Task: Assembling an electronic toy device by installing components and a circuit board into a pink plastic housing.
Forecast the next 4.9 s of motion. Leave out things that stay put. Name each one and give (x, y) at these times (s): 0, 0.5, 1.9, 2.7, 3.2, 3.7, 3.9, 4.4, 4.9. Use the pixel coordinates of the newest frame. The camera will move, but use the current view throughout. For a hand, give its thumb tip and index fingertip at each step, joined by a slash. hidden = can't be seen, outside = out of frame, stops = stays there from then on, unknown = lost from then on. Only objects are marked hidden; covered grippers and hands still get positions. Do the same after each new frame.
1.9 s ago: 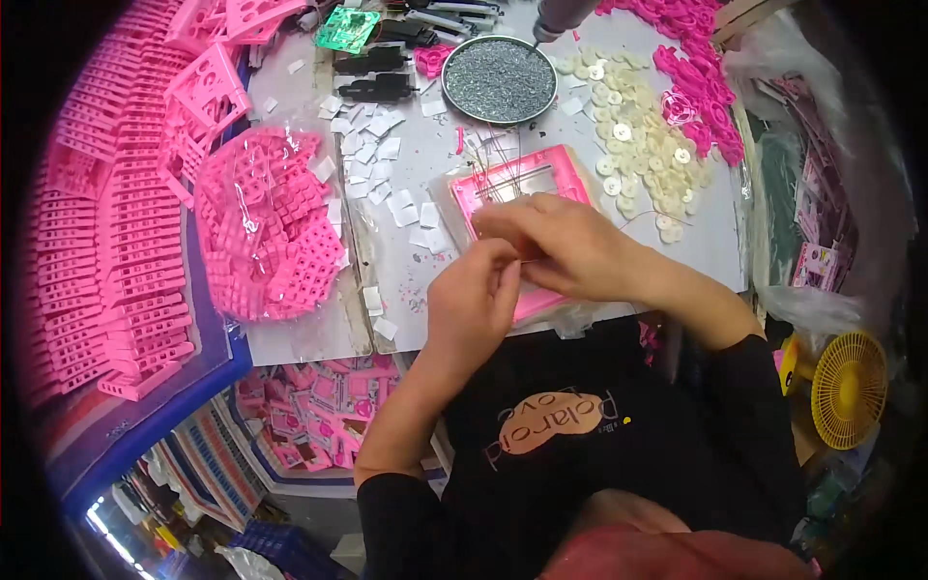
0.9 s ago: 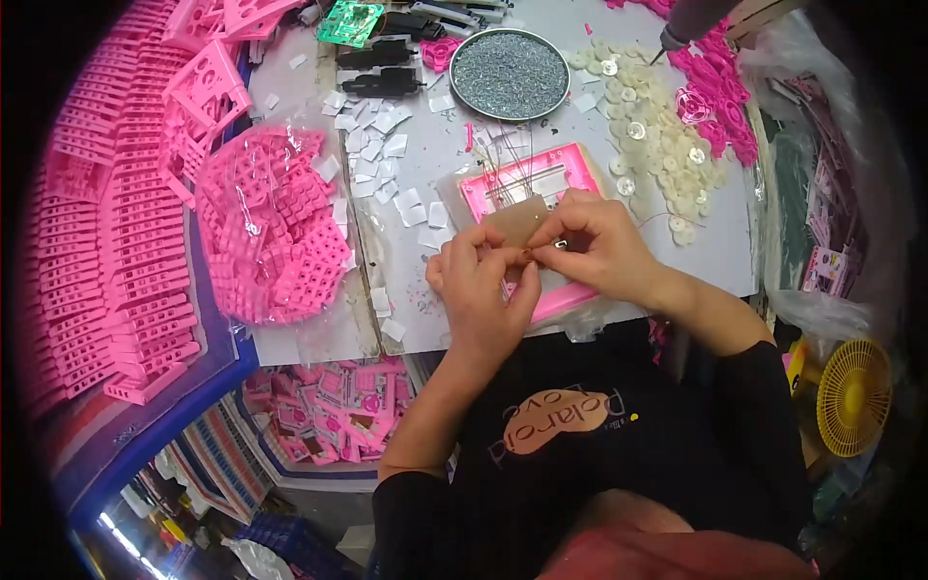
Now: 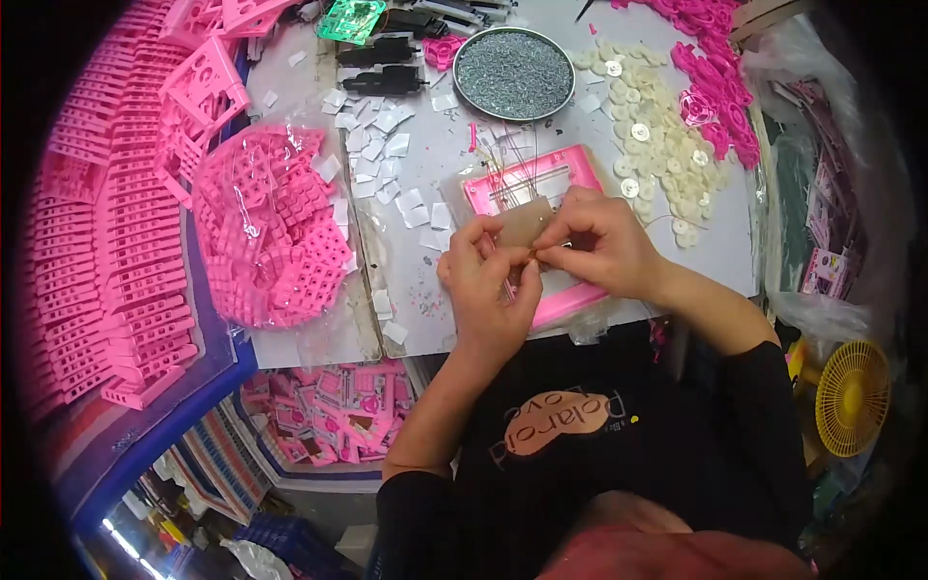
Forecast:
left hand: (527, 266)/(524, 256) (524, 276)/(520, 265) (527, 280)/(532, 268) (463, 260)/(460, 271) (497, 258)/(495, 253) (567, 290)/(573, 274) (587, 277)/(593, 269) (585, 302)/(598, 277) (569, 327)/(608, 299)
right hand: (549, 254)/(545, 248) (545, 256)/(542, 245) (559, 297)/(552, 289) (557, 315)/(533, 291) (558, 323)/(531, 294) (610, 296)/(607, 279) (608, 318)/(604, 301) (621, 331)/(616, 314) (624, 303)/(614, 281)

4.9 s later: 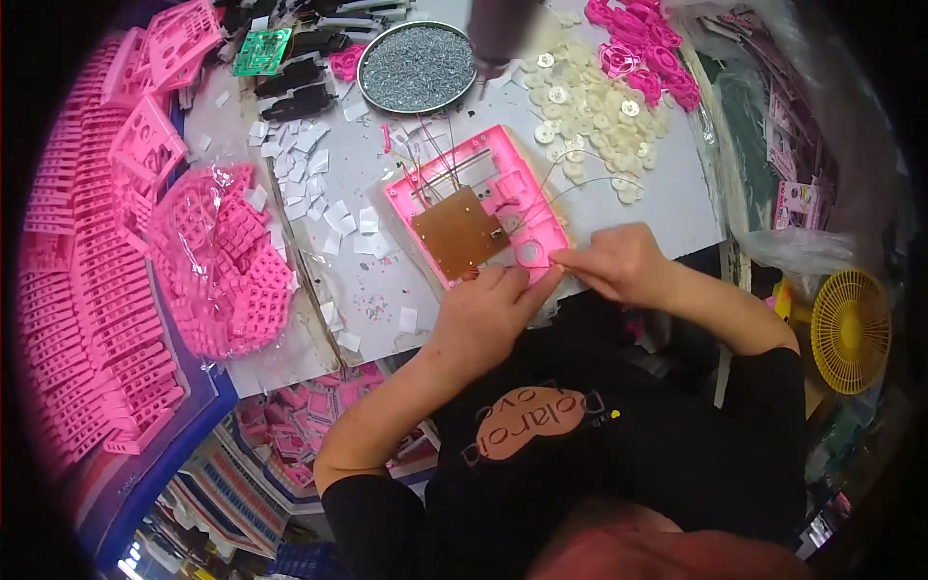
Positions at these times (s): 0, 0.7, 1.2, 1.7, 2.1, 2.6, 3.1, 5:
left hand: (518, 308)/(553, 271) (497, 278)/(502, 233) (438, 178)/(436, 160) (447, 183)/(444, 173) (467, 193)/(467, 188) (474, 188)/(462, 182) (462, 182)/(451, 180) (447, 199)/(428, 162)
right hand: (574, 273)/(557, 252) (455, 174)/(472, 166) (471, 170)/(437, 154) (491, 201)/(489, 197) (515, 230)/(519, 217) (505, 213)/(508, 201) (495, 196)/(491, 183) (485, 194)/(487, 175)

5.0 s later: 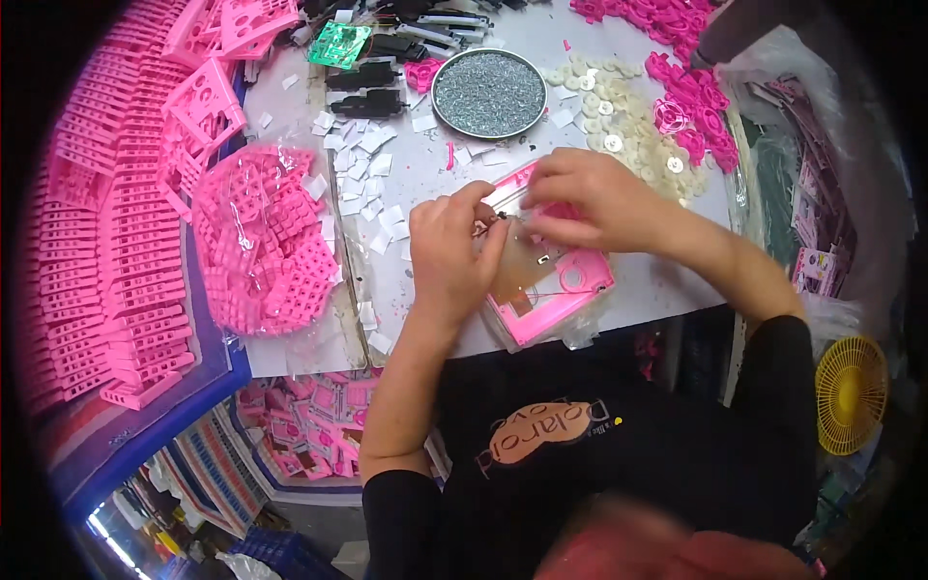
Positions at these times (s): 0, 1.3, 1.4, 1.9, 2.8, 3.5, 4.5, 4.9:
black and gray plastic mechanism: hidden hidden hidden outside (517, 253) (510, 258) stops
left hand: (499, 225)/(490, 187) (492, 237)/(490, 234) (497, 240)/(497, 234) (495, 238)/(492, 236) (487, 234)/(484, 231) (489, 253)/(496, 245) (498, 250)/(489, 241) (500, 251)/(492, 243)
right hand: (537, 227)/(541, 209) (544, 139)/(524, 113) (528, 18)/outside (539, 7)/outside (525, 258)/(525, 201) (539, 270)/(517, 240) (546, 280)/(530, 251) (551, 279)/(532, 252)

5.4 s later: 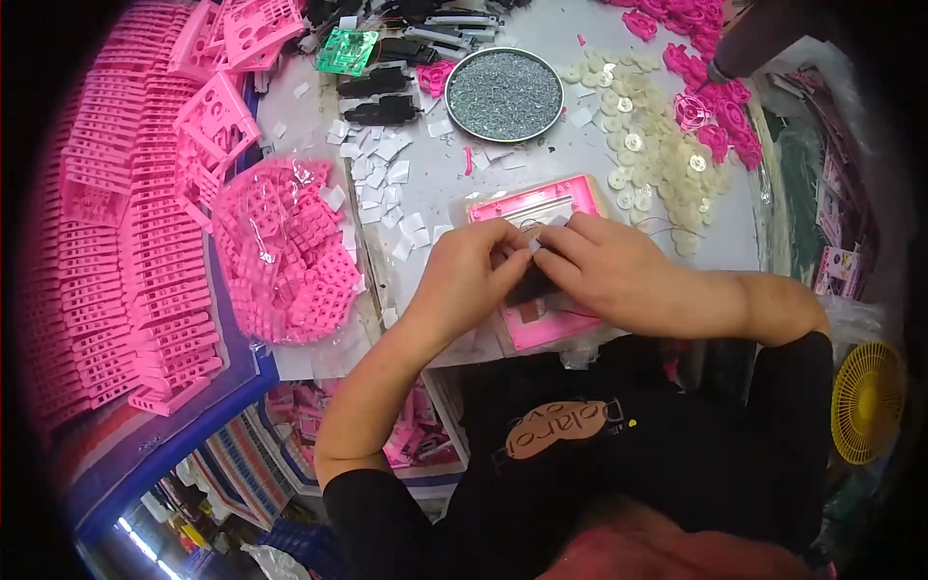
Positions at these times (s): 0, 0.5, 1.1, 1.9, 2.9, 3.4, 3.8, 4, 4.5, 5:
black and gray plastic mechanism: (532, 273) (532, 265) (523, 267) (535, 271) (529, 259) (527, 266) (539, 257) (536, 257) (517, 268) (507, 280)
gray electric screwdriver: (760, 35) (760, 35) (760, 35) (760, 35) (767, 222) (772, 241) (763, 233) (764, 245) (723, 260) (692, 258)
left hand: (525, 261)/(519, 251) (510, 253)/(511, 246) (513, 252)/(505, 249) (505, 142)/(493, 138) (538, 287)/(540, 273) (544, 272)/(533, 252) (526, 257)/(511, 244) (527, 274)/(499, 246) (544, 287)/(520, 249) (540, 289)/(522, 255)
right hand: (571, 281)/(552, 255) (561, 280)/(535, 243) (557, 279)/(536, 247) (580, 283)/(547, 239) (613, 302)/(585, 198) (634, 301)/(618, 220) (628, 286)/(618, 201) (623, 290)/(619, 210) (545, 286)/(549, 244) (549, 341)/(496, 242)

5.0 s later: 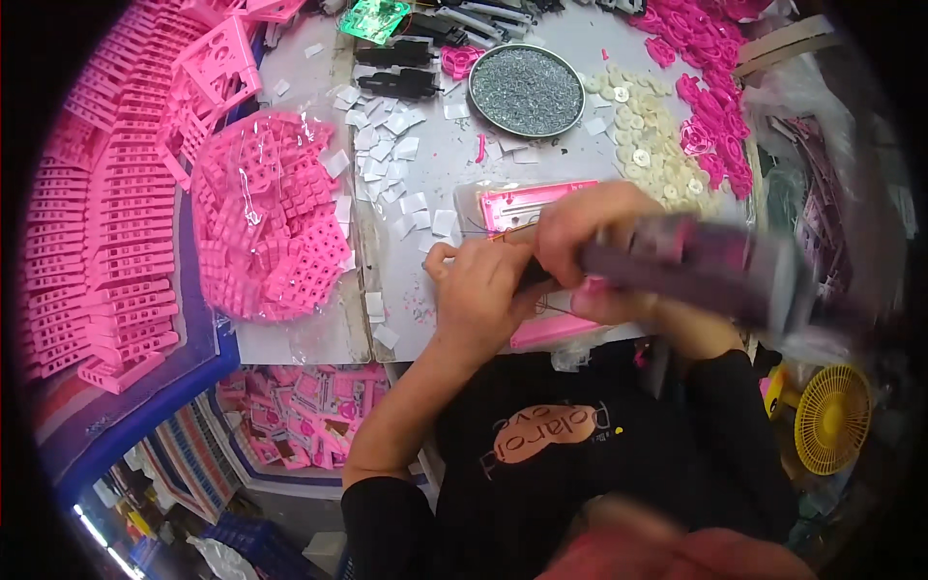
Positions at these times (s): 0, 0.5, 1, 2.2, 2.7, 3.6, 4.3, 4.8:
pink plastic housing with metal rods: (548, 264) (552, 268) (558, 263) (580, 258) (593, 258) (574, 258) (576, 263) (349, 445)
brown circuit board with wires: (531, 260) (534, 267) (544, 260) (557, 263) (584, 266) (564, 264) (560, 267) hidden
black and gray plastic mechanism: (534, 270) (559, 210) (544, 205) (559, 201) (591, 194) (567, 197) (560, 199) (330, 423)
gray electric screwdriver: (703, 270) hidden hidden (656, 24) (788, 184) (704, 128) (622, 30) (622, 30)
left hand: (538, 289)/(528, 251) (528, 269)/(498, 211) (531, 270)/(513, 215) (530, 102)/(528, 87) (567, 222)/(563, 217) (549, 222)/(543, 198) (535, 227)/(531, 184) (342, 448)/(320, 414)
right hand: (571, 336)/(534, 228) (565, 205)/(565, 196) (562, 217)/(559, 201) (620, 53)/(585, 3) (697, 199)/(679, 120) (602, 140)/(610, 111) (590, 67)/(547, 30) (653, 52)/(662, 48)

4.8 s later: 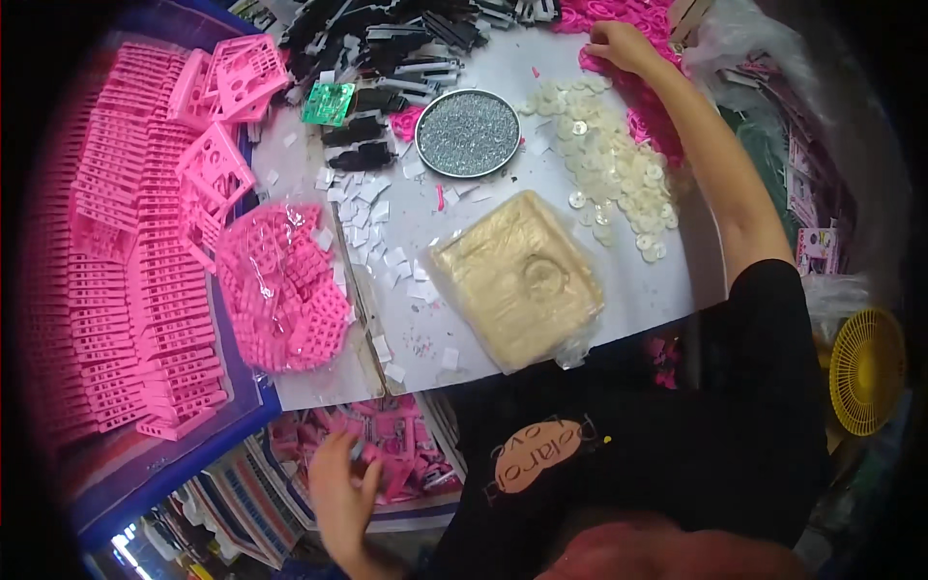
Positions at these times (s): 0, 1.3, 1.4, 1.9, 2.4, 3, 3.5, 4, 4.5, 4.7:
magenta triangular plastic piece: (593, 58) (545, 301) (541, 299) (549, 277) (554, 274) (552, 279) stops
pink plastic housing with keypad holes: (216, 170) (216, 170) (216, 170) (216, 170) (209, 177) (391, 316) (451, 275) (445, 288) (452, 291) (454, 292)
left hand: (371, 472)/(349, 444) (535, 310)/(536, 312) (537, 314)/(530, 310) (533, 370)/(534, 317) (208, 188)/(188, 213) (268, 338)/(307, 279) (398, 323)/(344, 270) (398, 332)/(360, 289) (401, 330)/(366, 280) (400, 332)/(368, 284)
right hand: (587, 47)/(595, 40) (559, 300)/(559, 284) (553, 294)/(556, 280) (548, 263)/(552, 254) (557, 258)/(563, 250) (477, 307)/(451, 228) (719, 104)/(717, 87) (735, 65)/(728, 32) (759, 230)/(765, 187) (782, 197)/(791, 173)

